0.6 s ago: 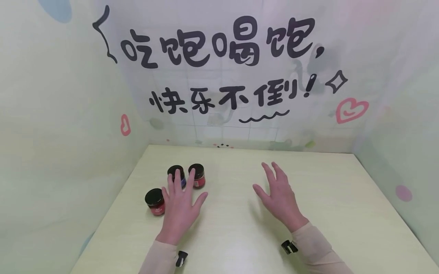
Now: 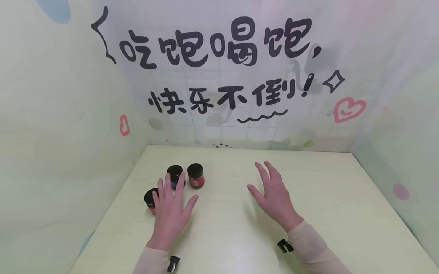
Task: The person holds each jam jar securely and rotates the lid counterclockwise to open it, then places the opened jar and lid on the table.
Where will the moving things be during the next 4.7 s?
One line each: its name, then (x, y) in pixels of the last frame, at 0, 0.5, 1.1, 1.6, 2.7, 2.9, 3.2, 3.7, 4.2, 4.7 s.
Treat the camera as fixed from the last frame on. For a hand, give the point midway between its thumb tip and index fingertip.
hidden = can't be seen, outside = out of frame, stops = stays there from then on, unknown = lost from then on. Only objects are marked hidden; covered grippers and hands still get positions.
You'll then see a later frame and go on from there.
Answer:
left hand: (184, 184) (177, 185) (165, 185) (158, 187) (148, 194) (147, 195) (148, 197) (149, 198) (152, 199) (154, 200)
right hand: (246, 174) (241, 177) (233, 180) (227, 183) unknown

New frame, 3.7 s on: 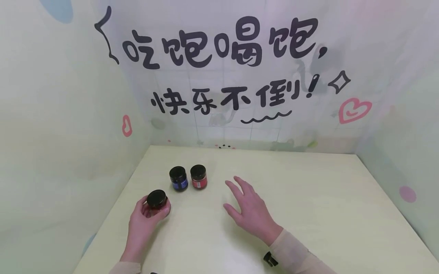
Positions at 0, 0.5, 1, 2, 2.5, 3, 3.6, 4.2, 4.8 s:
jam jar with pink label: (158, 204) (158, 204) (157, 204) (166, 205) (184, 200) (201, 192) (217, 189) (222, 192) (225, 192)
black jar lid with white underside: (156, 198) (156, 198) (156, 198) (167, 198) (185, 193) (203, 185) (218, 182) (223, 185) (228, 185)
left hand: (152, 200) (154, 201) (157, 201) (165, 202) (182, 196) (197, 189) (211, 186) (215, 187) (220, 190)

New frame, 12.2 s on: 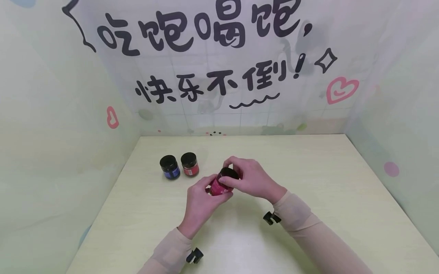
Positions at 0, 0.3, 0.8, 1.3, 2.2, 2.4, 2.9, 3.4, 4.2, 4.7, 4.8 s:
jam jar with pink label: (222, 184) (222, 185) (223, 184) (223, 184) (223, 185) (223, 185) (221, 182) (214, 181) (189, 181) (173, 184) (171, 183)
black jar lid with white underside: (229, 174) (229, 175) (231, 173) (232, 173) (232, 175) (232, 175) (238, 169) (248, 167) (278, 175) (300, 177) (303, 176)
left hand: (221, 185) (221, 186) (221, 186) (221, 184) (221, 186) (220, 186) (218, 183) (209, 182) (188, 182) (173, 182) (171, 182)
right hand: (216, 176) (217, 177) (218, 176) (218, 173) (221, 177) (222, 176) (227, 170) (238, 169) (273, 176) (296, 182) (298, 183)

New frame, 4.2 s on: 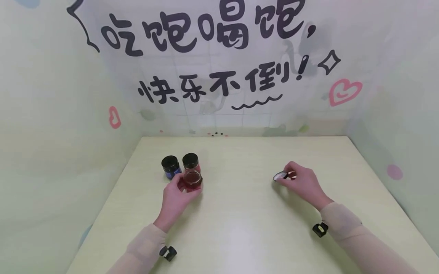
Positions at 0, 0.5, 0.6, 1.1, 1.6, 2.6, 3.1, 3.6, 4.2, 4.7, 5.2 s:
jam jar with pink label: (191, 182) (175, 184) (173, 184) (161, 182) (155, 182) stops
black jar lid with white underside: (281, 177) (302, 178) (305, 178) (315, 179) (323, 181) (325, 182) stops
left hand: (190, 182) (175, 183) (173, 182) (162, 181) (154, 182) (152, 183) (152, 181) (146, 171) (149, 161) (172, 161) (182, 162)
right hand: (275, 177) (298, 184) (301, 184) (311, 186) (316, 180) (319, 184) (318, 182) (316, 172) (310, 159) (299, 154) (288, 153)

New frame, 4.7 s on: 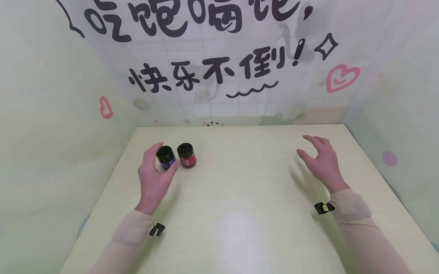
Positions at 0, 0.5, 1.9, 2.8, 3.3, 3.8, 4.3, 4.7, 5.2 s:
jam jar with red label and black lid: (187, 155) (187, 155) (187, 154) (191, 154) (193, 152) (196, 152) (202, 151) (210, 152) (217, 153)
left hand: (164, 152) (176, 153) (183, 154) (188, 155) (190, 154) (192, 153) (197, 153) (203, 153) (213, 156)
right hand: (294, 143) (283, 142) (268, 151) unknown

